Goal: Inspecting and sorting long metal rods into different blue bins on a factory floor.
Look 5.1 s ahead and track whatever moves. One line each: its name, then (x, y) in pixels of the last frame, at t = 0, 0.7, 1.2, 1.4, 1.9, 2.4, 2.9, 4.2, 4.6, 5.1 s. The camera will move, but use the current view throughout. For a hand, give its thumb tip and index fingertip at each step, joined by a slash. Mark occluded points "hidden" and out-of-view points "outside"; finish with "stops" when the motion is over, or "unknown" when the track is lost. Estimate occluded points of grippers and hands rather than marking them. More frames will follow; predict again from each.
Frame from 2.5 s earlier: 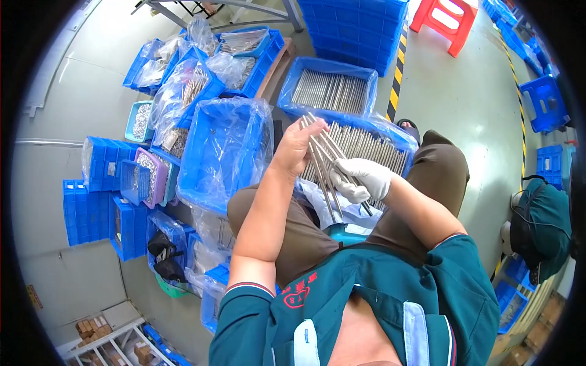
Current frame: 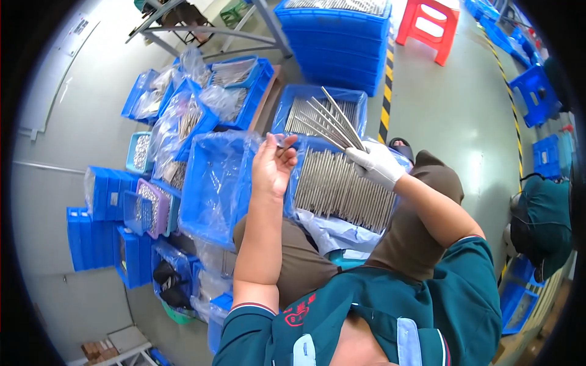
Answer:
bunch of long metal rods: (341, 131) (340, 144) (362, 134) (350, 138) (351, 136) (340, 147) (344, 151) (338, 160) (336, 162) (326, 171)
small metal ring gauge: (280, 142) hidden hidden hidden hidden hidden hidden (303, 165) (311, 170) (301, 181)
left hand: (269, 134)/(282, 136) (293, 146)/(297, 144) (279, 132)/(284, 134) (299, 137)/(301, 138) (307, 145)/(306, 139) (302, 152)/(306, 143) (305, 146)/(310, 154) (313, 170)/(314, 159) (319, 176)/(317, 164) (307, 186)/(306, 174)
right hand: (347, 155)/(353, 161) (351, 162)/(358, 163) (370, 150)/(375, 150) (363, 152)/(369, 156) (365, 151)/(368, 154) (353, 165)/(355, 164) (356, 161)/(367, 160) (346, 171)/(348, 171) (349, 175)/(354, 172) (340, 181)/(347, 180)

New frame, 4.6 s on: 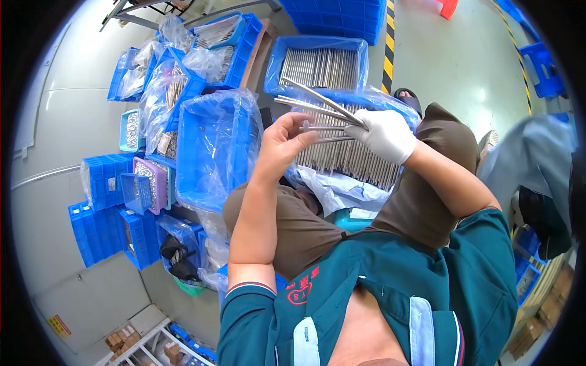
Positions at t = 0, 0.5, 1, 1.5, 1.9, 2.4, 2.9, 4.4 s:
bunch of long metal rods: (333, 116) (322, 126) (342, 121) (327, 122) (324, 125) (327, 128) (334, 121) (329, 122)
single long metal rod: hidden hidden (328, 146) (315, 147) (280, 131) hidden hidden hidden
small metal ring gauge: (305, 126) (294, 140) hidden hidden hidden hidden hidden (274, 109)
left hand: (314, 133)/(312, 119) (302, 145)/(300, 131) (236, 129)/(242, 123) (297, 139)/(297, 133) (239, 127)/(244, 127) (160, 134)/(163, 133) (169, 118)/(170, 119) (267, 106)/(278, 102)
right hand: (349, 130)/(355, 126) (339, 138)/(347, 135) (356, 137)/(360, 137) (341, 134)/(348, 144) (344, 138)/(353, 150) stops

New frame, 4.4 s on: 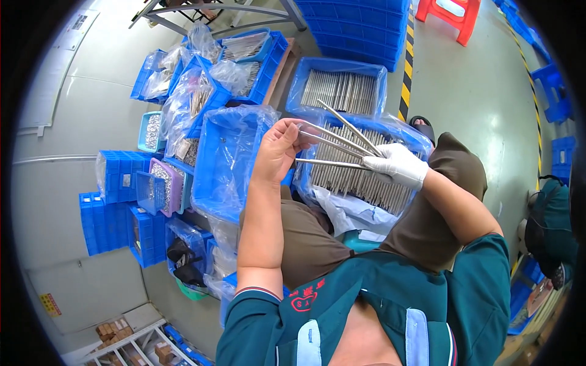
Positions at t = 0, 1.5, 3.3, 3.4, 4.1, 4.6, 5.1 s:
bunch of long metal rods: (348, 146) (349, 150) (346, 172) (346, 171) (354, 147) (368, 95) (371, 101)
single long metal rod: (353, 128) (351, 136) (348, 158) (347, 157) (287, 129) (289, 130) (293, 125)
small metal ring gauge: (299, 129) hidden (314, 142) (313, 142) (234, 139) (237, 142) (243, 133)
left hand: (293, 126)/(303, 123) (298, 128)/(301, 120) (310, 129)/(319, 131) (309, 129)/(318, 131) (223, 133)/(236, 130) (229, 138)/(241, 134) (232, 130)/(246, 129)
right hand: (364, 162)/(367, 171) (366, 165)/(369, 168) (361, 181)/(366, 191) (361, 181)/(366, 191) (368, 157)/(373, 165) (366, 100)/(365, 102) (376, 103)/(378, 105)

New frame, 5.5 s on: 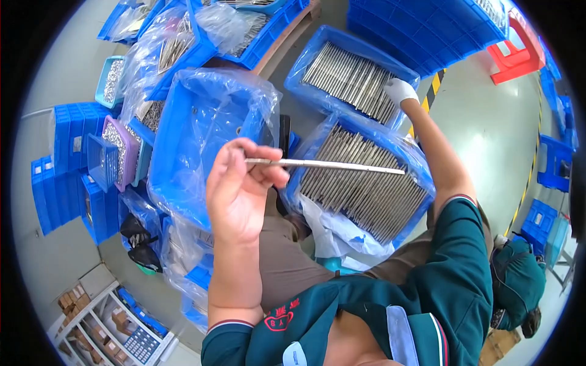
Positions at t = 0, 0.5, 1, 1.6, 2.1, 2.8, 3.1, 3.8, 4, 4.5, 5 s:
single long metal rod: (322, 165) (360, 173) (362, 188) (360, 203) (355, 209) (353, 188) (375, 184) (379, 189) (385, 183) hidden hidden
small metal ring gauge: (242, 162) (287, 171) (306, 169) (306, 183) hidden hidden hidden hidden hidden hidden hidden
left hand: (228, 154)/(248, 146) (271, 146)/(308, 142) (290, 143)/(333, 151) (287, 164)/(337, 165) (334, 183)/(346, 175) (303, 165)/(298, 179) (133, 120)/(141, 128) (152, 74)/(156, 81) (170, 73)/(171, 75) (283, 141)/(294, 136) (232, 143)/(240, 137)
right hand: (382, 86)/(383, 89) (358, 175)/(371, 175) (361, 191)/(375, 192) (361, 202)/(375, 205) (358, 211)/(361, 211) (368, 192)/(375, 187) (377, 188)/(384, 187) (377, 192)/(384, 192) (385, 186)/(392, 187) (347, 180)/(359, 177) (350, 166)/(360, 166)

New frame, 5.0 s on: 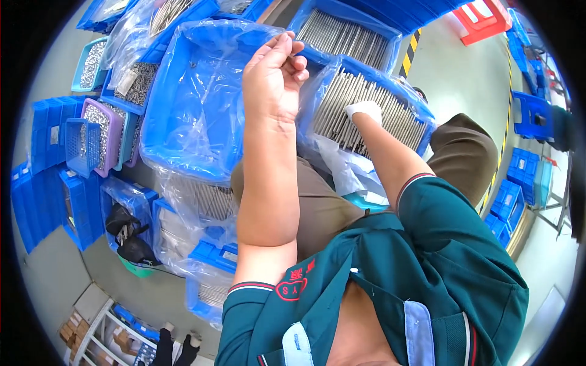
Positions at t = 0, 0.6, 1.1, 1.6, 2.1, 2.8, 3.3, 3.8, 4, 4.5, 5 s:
bunch of long metal rods: hidden (380, 115) (438, 92) (441, 69) (420, 80) (425, 94) (430, 101) (423, 90) (419, 93) (427, 78) (431, 99)
left hand: (287, 37)/(291, 36) (296, 30)/(306, 29) (351, 68)/(371, 80) (365, 54)/(388, 60) (391, 73)/(396, 64) (415, 77)/(415, 79) (415, 67)/(417, 85) (389, 50)/(392, 66) (408, 65)/(409, 72) (403, 56)/(403, 63) (441, 132)/(454, 128)
right hand: (356, 109)/(364, 109) (376, 108)/(377, 110) (449, 74)/(441, 76) (426, 84)/(415, 92) (426, 105)/(424, 113) (427, 119)/(421, 121) (428, 116)/(416, 116) (421, 115)/(414, 116) (420, 117)/(411, 117) (420, 97)/(414, 103) (432, 93)/(413, 103)

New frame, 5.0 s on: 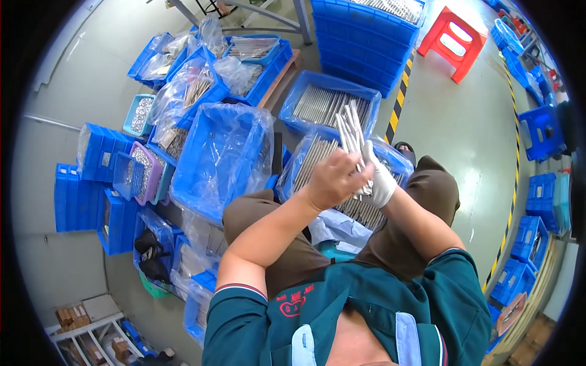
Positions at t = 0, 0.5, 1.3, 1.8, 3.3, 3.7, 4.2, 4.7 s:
bunch of long metal rods: (354, 149) (394, 139) (350, 144) (340, 198) (355, 134) (357, 133) (353, 137) (348, 140)
left hand: (362, 175)/(369, 168) (369, 166)/(367, 149) (336, 141)/(343, 154) (329, 151)/(321, 156) (298, 124)/(306, 118) (306, 130)/(308, 126) (309, 134)/(311, 132) (307, 133)/(310, 127)
right hand: (367, 144)/(348, 157) (387, 129)/(381, 135) (356, 107)/(356, 93) (358, 201)/(342, 217) (361, 152)/(368, 156) (364, 155)/(369, 154) (360, 157)/(367, 155) (358, 159)/(366, 158)

